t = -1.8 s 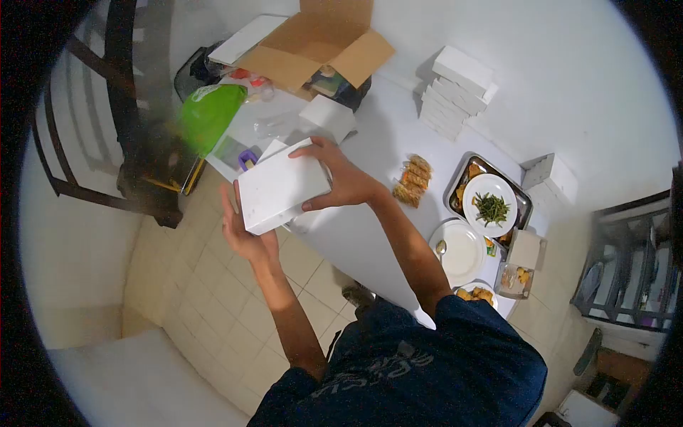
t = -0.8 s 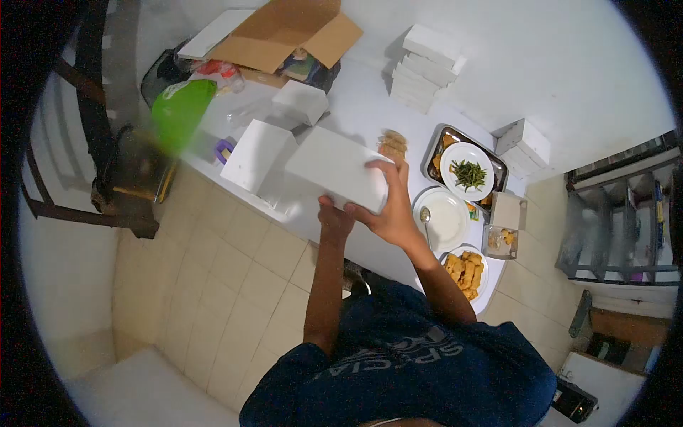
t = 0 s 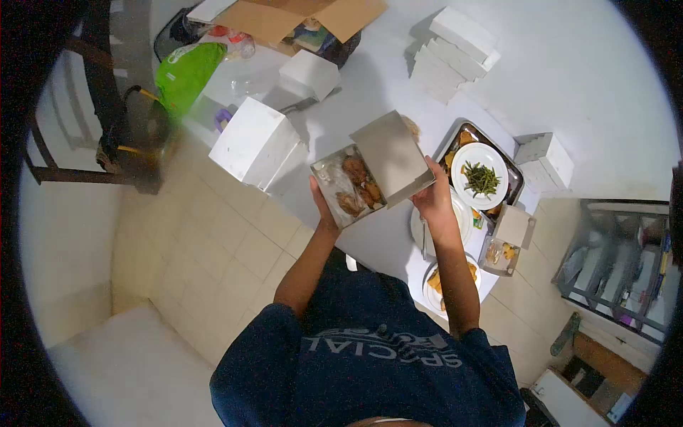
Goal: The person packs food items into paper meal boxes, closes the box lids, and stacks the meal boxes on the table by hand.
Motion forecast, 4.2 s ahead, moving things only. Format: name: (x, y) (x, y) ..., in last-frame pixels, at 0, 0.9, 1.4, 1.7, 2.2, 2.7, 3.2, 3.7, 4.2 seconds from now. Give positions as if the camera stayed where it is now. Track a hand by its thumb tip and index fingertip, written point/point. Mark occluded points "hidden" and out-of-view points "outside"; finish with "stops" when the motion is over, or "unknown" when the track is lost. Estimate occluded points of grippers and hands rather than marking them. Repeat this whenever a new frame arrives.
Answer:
white paper meal box: (361, 178) (330, 171) (334, 143) (339, 143) (336, 132) (340, 124) (325, 124) (319, 128) (314, 131)
small plastic packet of fried food: hidden (399, 141) (410, 120) (335, 128) (322, 149) (331, 145) (343, 163) (340, 163) hidden
left hand: (308, 176)/(343, 158) (295, 172)/(323, 167) (312, 152)/(344, 141) (313, 148)/(351, 140) (310, 147)/(351, 133) (314, 141)/(353, 129) (315, 142)/(353, 134) (312, 143)/(349, 131) (308, 141)/(344, 123)
right hand: (430, 158)/(413, 156) (393, 158)/(392, 141) (393, 130)/(405, 119) (344, 141)/(347, 118) (338, 161)/(341, 141) (344, 170)/(344, 155) (403, 148)/(424, 131) (374, 169)/(382, 140) (353, 187)/(343, 159)

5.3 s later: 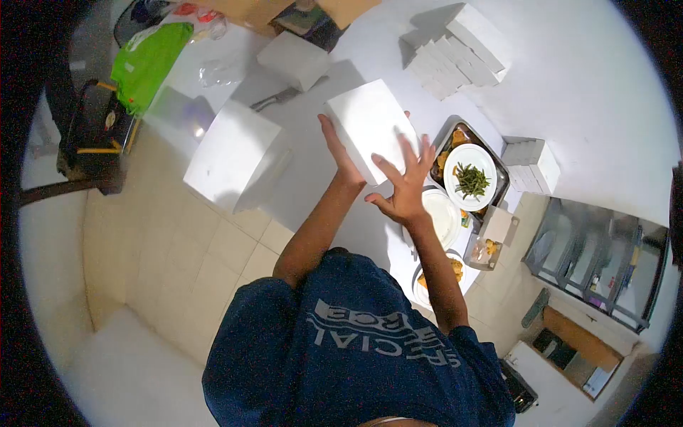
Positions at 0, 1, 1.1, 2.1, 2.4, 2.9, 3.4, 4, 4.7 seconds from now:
white paper meal box: (372, 128) (492, 116) (479, 112) stops
white paper meal box: (232, 154) (232, 154) (232, 154) (232, 154) (223, 158) (335, 145) (386, 142) (358, 141) (357, 121)
left hand: (317, 118)/(377, 95) (478, 110)/(475, 99) (469, 109)/(467, 95) (260, 214)/(256, 219) (228, 185)/(182, 180) (305, 194)/(295, 114) (356, 177)/(394, 129) (294, 139)/(338, 118) (297, 124)/(334, 104)
right hand: (370, 186)/(380, 153) (504, 128)/(510, 133) (493, 123)/(502, 126) (271, 138)/(274, 93) (241, 122)/(245, 98) (391, 157)/(399, 112) (390, 202)/(409, 155) (440, 111)/(417, 111) (384, 152)/(395, 135)

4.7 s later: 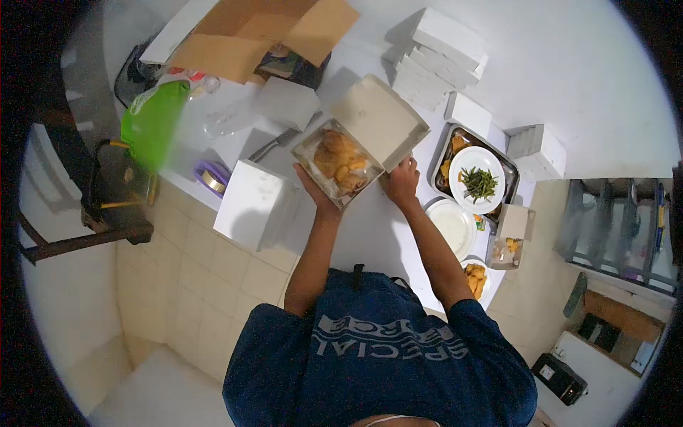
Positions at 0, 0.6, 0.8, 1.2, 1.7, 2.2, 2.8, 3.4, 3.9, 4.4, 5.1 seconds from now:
white paper meal box: (348, 153) (349, 153) (349, 154) (354, 160) (359, 165) (356, 173) (357, 173) (358, 169) (361, 162) (357, 154) (357, 154)
small plastic packet of fried food: hidden hidden (411, 170) (461, 165) (364, 192) hidden hidden hidden hidden hidden hidden
left hand: (292, 166)/(324, 140) (291, 169)/(321, 141) (292, 170)/(323, 142) (297, 171)/(334, 145) (302, 175)/(339, 150) (317, 172)/(353, 150) (319, 163)/(354, 146) (323, 160)/(357, 144) (332, 167)/(368, 155) (324, 165)/(363, 149) (325, 173)/(346, 149)
right hand: (385, 174)/(392, 155) (384, 185)/(392, 165) (396, 174)/(402, 167) (449, 172)/(464, 156) (408, 199)/(452, 181) (356, 229)/(358, 187) (367, 209)/(368, 183) (372, 203)/(370, 180) (375, 200)/(371, 175) (367, 205)/(362, 173) (356, 212)/(346, 188)

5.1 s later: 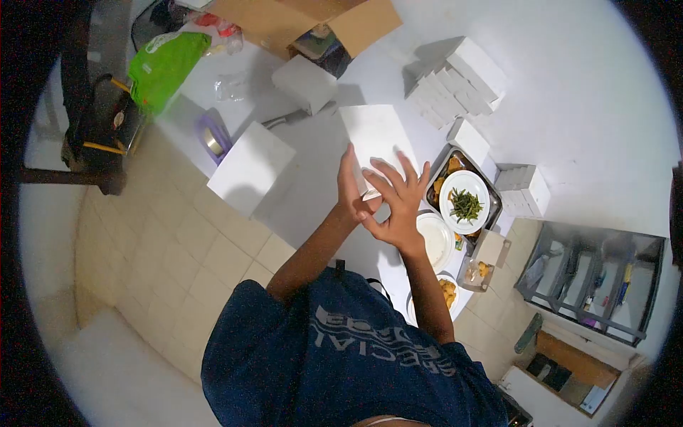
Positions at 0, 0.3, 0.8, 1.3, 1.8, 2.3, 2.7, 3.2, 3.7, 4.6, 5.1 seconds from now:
white paper meal box: (376, 147) (394, 153) (448, 178) (475, 141) stops
white paper meal box: (251, 168) (251, 168) (251, 168) (251, 168) (251, 168) (251, 168) (251, 168) (272, 167) (397, 169) (348, 150) (353, 149)
small plastic packet of fried food: (388, 193) (388, 193) (388, 193) (388, 193) (388, 193) (388, 193) (388, 193) (388, 193) (389, 190) (389, 184) (425, 188)
left hand: (349, 155)/(370, 139) (377, 165)/(382, 147) (444, 171)/(438, 149) (465, 115)/(456, 104) (470, 56)/(462, 59) (417, 51)/(411, 46) (334, 227)/(334, 214) (295, 217)/(269, 209) (338, 179)/(372, 150) (289, 149)/(326, 133) (293, 147)/(330, 130)
right hand: (369, 200)/(369, 173) (412, 182)/(437, 168) (472, 187)/(478, 190) (501, 142)/(508, 145) (504, 82)/(492, 86) (488, 119)/(496, 117) (270, 196)/(217, 177) (288, 207)/(233, 149) (452, 154)/(444, 148) (379, 186)/(385, 177) (442, 183)/(434, 172)

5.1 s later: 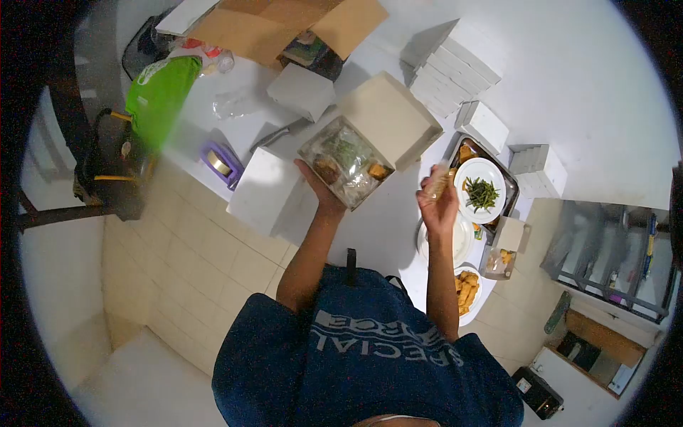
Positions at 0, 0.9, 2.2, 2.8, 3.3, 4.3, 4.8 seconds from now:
white paper meal box: (357, 153) (381, 163) (381, 164) (362, 172) (386, 164) (496, 126) (490, 123)
small plastic packet of fried food: (435, 184) (377, 198) (376, 199) hidden hidden hidden hidden
left hand: (294, 161)/(330, 138) (319, 166)/(354, 145) (313, 167)/(349, 145) (317, 163)/(355, 139) (336, 149)/(387, 133) (485, 120)/(475, 108) (453, 156)/(452, 142)
right hand: (451, 178)/(442, 168) (424, 202)/(457, 193) (444, 166)/(444, 152) (373, 227)/(376, 186) (384, 223)/(389, 188) (510, 136)/(514, 138) (458, 157)/(468, 149)

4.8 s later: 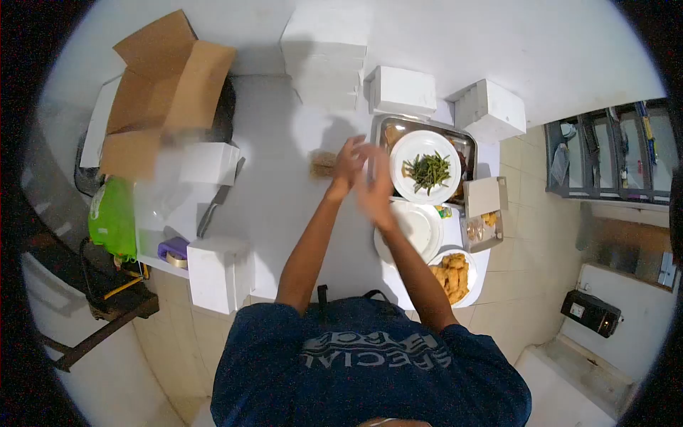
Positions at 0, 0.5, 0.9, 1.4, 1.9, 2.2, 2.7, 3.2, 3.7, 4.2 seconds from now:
white paper meal box: (215, 272) (215, 272) (213, 264) (266, 259) (336, 229) (312, 238) (305, 224) (313, 212) (299, 242) (299, 242)
left hand: (369, 154)/(363, 138) (229, 322)/(203, 320) (231, 296)/(191, 282) (274, 314)/(223, 294) (299, 292)/(332, 227) (281, 309)/(313, 236) (270, 291)/(302, 230) (290, 245)/(304, 225) (290, 262)/(268, 256) (351, 267)/(326, 256)
right hand: (357, 166)/(365, 150) (217, 253)/(214, 227) (222, 275)/(213, 252) (284, 297)/(279, 243) (353, 325)/(411, 285) (326, 324)/(345, 291) (299, 317)/(305, 281) (307, 284)/(315, 253) (485, 224)/(503, 219) (503, 218)/(498, 216)

